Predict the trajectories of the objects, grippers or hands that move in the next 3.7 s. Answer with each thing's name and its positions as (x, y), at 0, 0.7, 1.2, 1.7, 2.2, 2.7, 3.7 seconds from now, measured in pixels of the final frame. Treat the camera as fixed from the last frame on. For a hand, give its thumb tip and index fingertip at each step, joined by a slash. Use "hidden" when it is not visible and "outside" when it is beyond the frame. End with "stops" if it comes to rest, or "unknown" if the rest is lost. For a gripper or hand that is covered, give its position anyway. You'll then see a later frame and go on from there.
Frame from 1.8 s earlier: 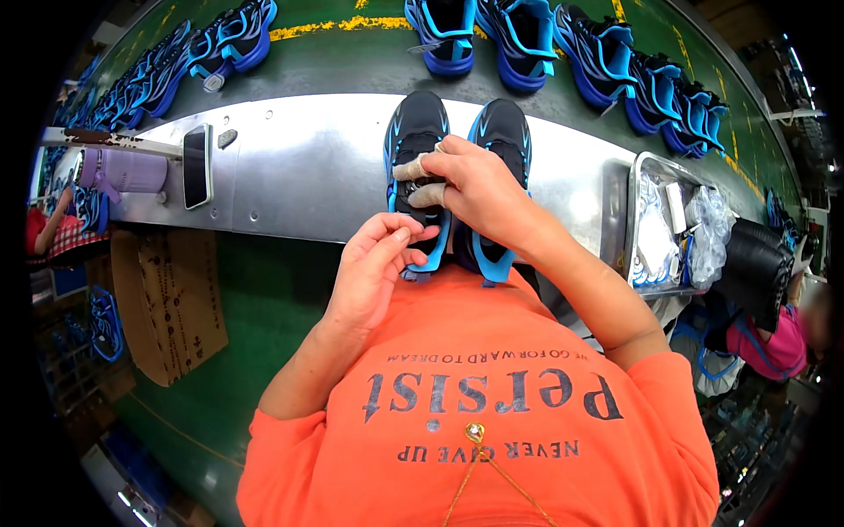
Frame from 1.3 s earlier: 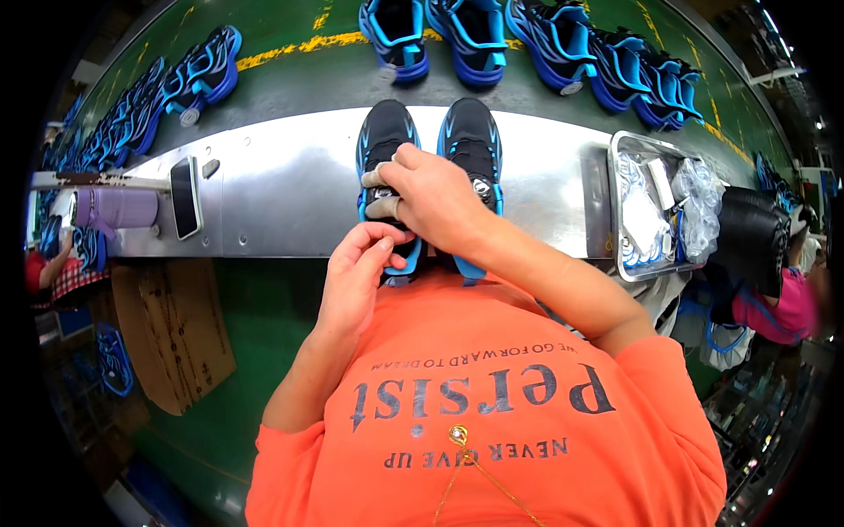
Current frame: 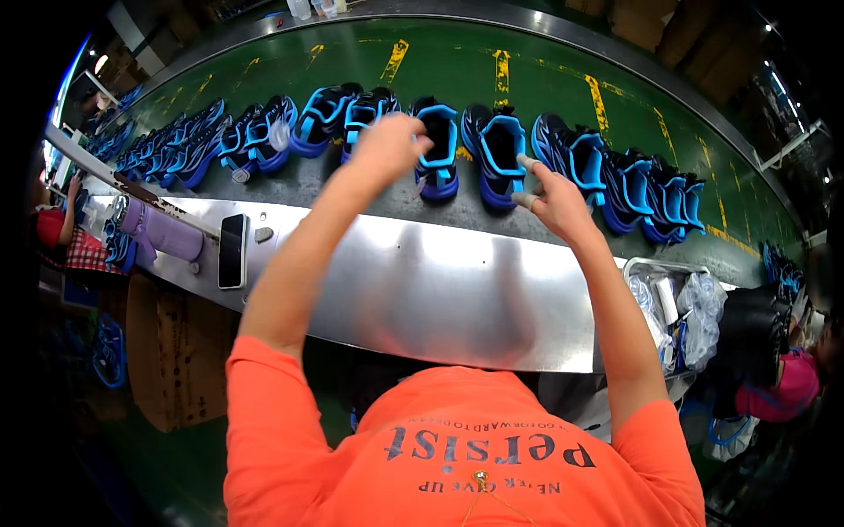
black and blue sneaker: (434, 148) (440, 305) (442, 318) (444, 313) (445, 319) (455, 321) (481, 324)
black and blue sneaker: (496, 155) (502, 306) (509, 321) (510, 317) (509, 323) (516, 327) (535, 324)
left hand: (421, 144)/(411, 133) (434, 376)/(428, 354) (427, 319)/(453, 296) (454, 343)/(466, 308) (471, 321)/(467, 306) (480, 327)/(483, 302) (471, 330)/(480, 301)
right hand: (515, 203)/(520, 165) (516, 375)/(515, 347) (512, 311)/(505, 277) (510, 340)/(499, 305) (519, 319)/(510, 293) (523, 328)/(510, 308) (527, 322)/(517, 302)

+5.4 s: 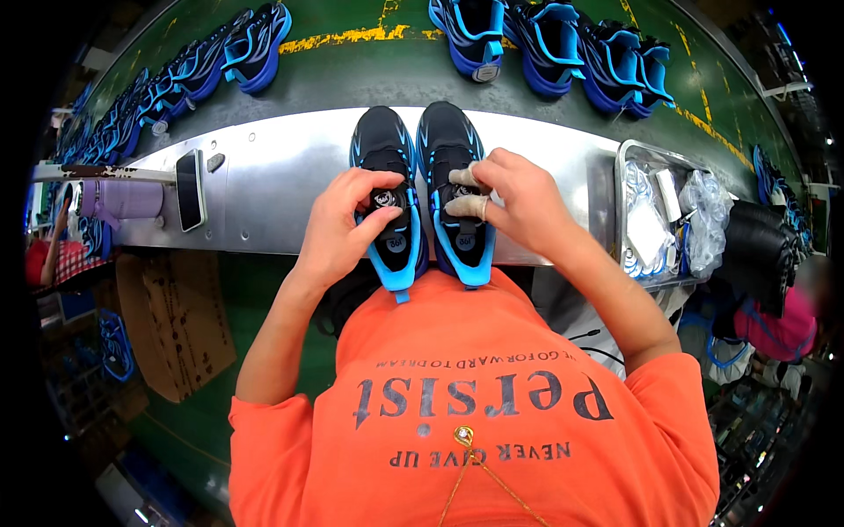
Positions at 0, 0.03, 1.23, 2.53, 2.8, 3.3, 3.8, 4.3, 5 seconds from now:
black and blue sneaker: (388, 198) (387, 199) (383, 201) (287, 77) (289, 55) stops
black and blue sneaker: (456, 192) (455, 193) (451, 192) (349, 67) (337, 40) stops
black and blue sneaker: (468, 34) (468, 34) (468, 34) (468, 34) (468, 34) (428, 10) (444, 172) (448, 190) (448, 181)
black and blue sneaker: (543, 47) (543, 47) (543, 47) (543, 47) (543, 47) (506, 27) (533, 163) (518, 194) (517, 194)
left hand: (394, 215)/(398, 183) (394, 216)/(397, 184) (385, 220)/(398, 186) (339, 74)/(325, 74) (458, 182)/(480, 145) (455, 56)/(459, 23) (448, 265)/(441, 244) (453, 187)/(470, 163) (482, 222)/(480, 188)
right hand: (461, 213)/(455, 184) (460, 214)/(452, 184) (440, 167)/(431, 159) (505, 174)/(492, 136) (494, 203)/(471, 162) (520, 66)/(525, 21) (514, 252)/(484, 230) (525, 187)/(515, 158) (521, 244)/(510, 217)

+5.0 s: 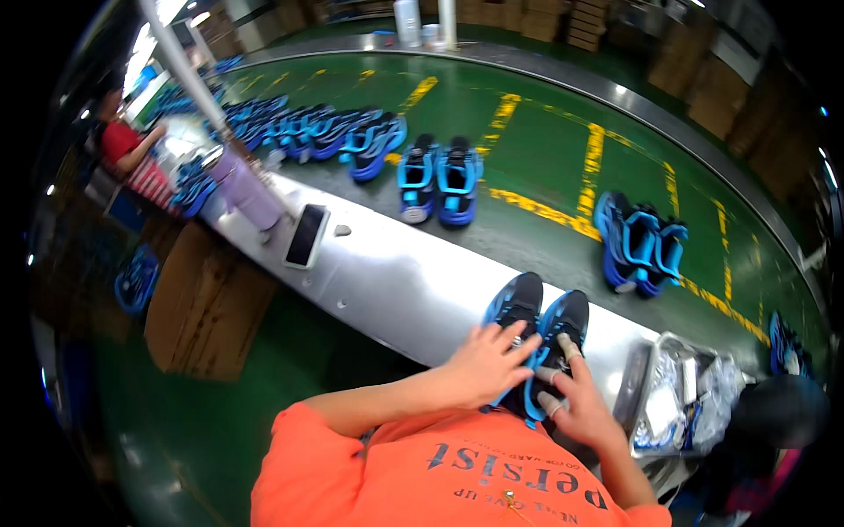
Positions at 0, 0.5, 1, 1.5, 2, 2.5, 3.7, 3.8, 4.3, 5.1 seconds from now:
black and blue sneaker: (509, 329) (512, 332) (515, 336) (512, 333) (512, 338) (526, 339) stops
black and blue sneaker: (557, 350) (566, 358) (565, 361) (570, 364) (567, 362) (577, 358) stops
left hand: (522, 369)/(529, 343) (519, 359)/(521, 352) (517, 356)/(524, 346) (508, 347)/(523, 330) (505, 350)/(520, 326) (525, 356)/(544, 339) (527, 350)/(536, 328) (531, 351)/(537, 327) (527, 353)/(539, 335) (520, 352)/(543, 327)
right hand: (546, 394)/(544, 370) (548, 374)/(548, 355) (553, 374)/(551, 357) (550, 367)/(553, 351) (551, 360)/(549, 345) (565, 380)/(564, 358) (563, 375)/(571, 356) (561, 373)/(570, 355) (566, 372)/(574, 354) (583, 351)/(581, 339)

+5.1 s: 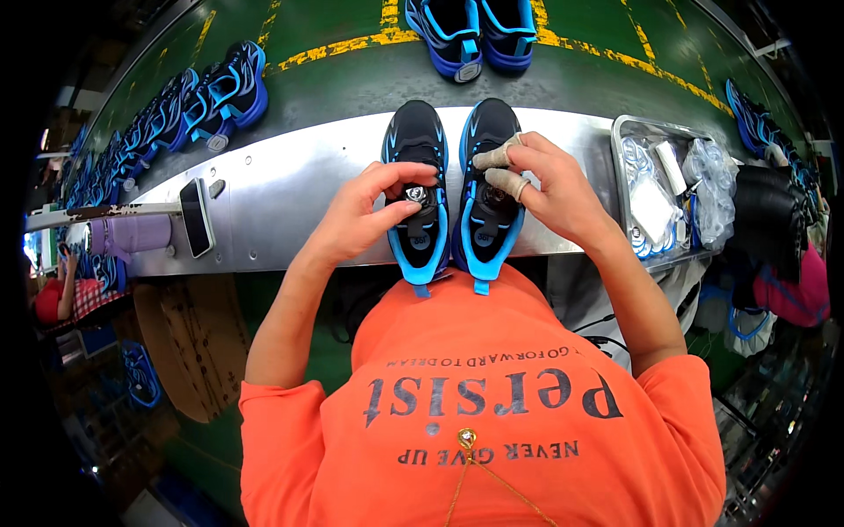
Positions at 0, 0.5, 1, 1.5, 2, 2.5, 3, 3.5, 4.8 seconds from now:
black and blue sneaker: (491, 190) (494, 188) (495, 187) (497, 186) (504, 187) (500, 186) (507, 185) (515, 186) (362, 46)
black and blue sneaker: (444, 34) (444, 34) (444, 34) (444, 34) (444, 34) (444, 34) (444, 34) (444, 34) (420, 55)
black and blue sneaker: (508, 30) (508, 30) (508, 30) (508, 30) (508, 30) (508, 30) (508, 30) (508, 30) (478, 43)
left hand: (412, 216)/(428, 170) (414, 207)/(431, 173) (481, 235)/(496, 233) (485, 235)/(502, 230) (493, 221)/(492, 219) (519, 208)/(498, 186) (499, 253)/(503, 233) (509, 260)/(509, 230) (485, 78)/(465, 60)
right hand: (495, 180)/(486, 164) (487, 161)/(476, 150) (503, 214)/(485, 182) (498, 207)/(499, 177) (523, 190)/(522, 148) (505, 219)/(499, 166) (514, 208)/(501, 173) (516, 204)/(510, 171) (560, 194)/(553, 177)

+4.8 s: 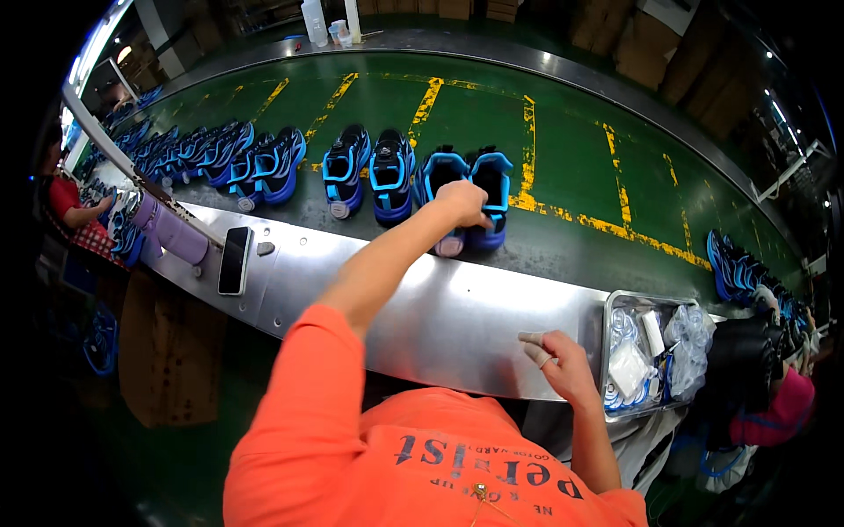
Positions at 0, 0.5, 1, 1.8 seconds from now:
black and blue sneaker: (442, 195) (438, 326) (448, 326) (463, 333)
black and blue sneaker: (489, 198) (493, 336) (499, 338) (515, 341)
left hand: (491, 230)/(479, 209) (464, 385)/(467, 358) (451, 343)/(471, 323) (451, 345)/(476, 324)
right hand: (528, 350)/(525, 334) (501, 332)/(499, 294) (503, 355)/(496, 319) (516, 359)/(504, 331)

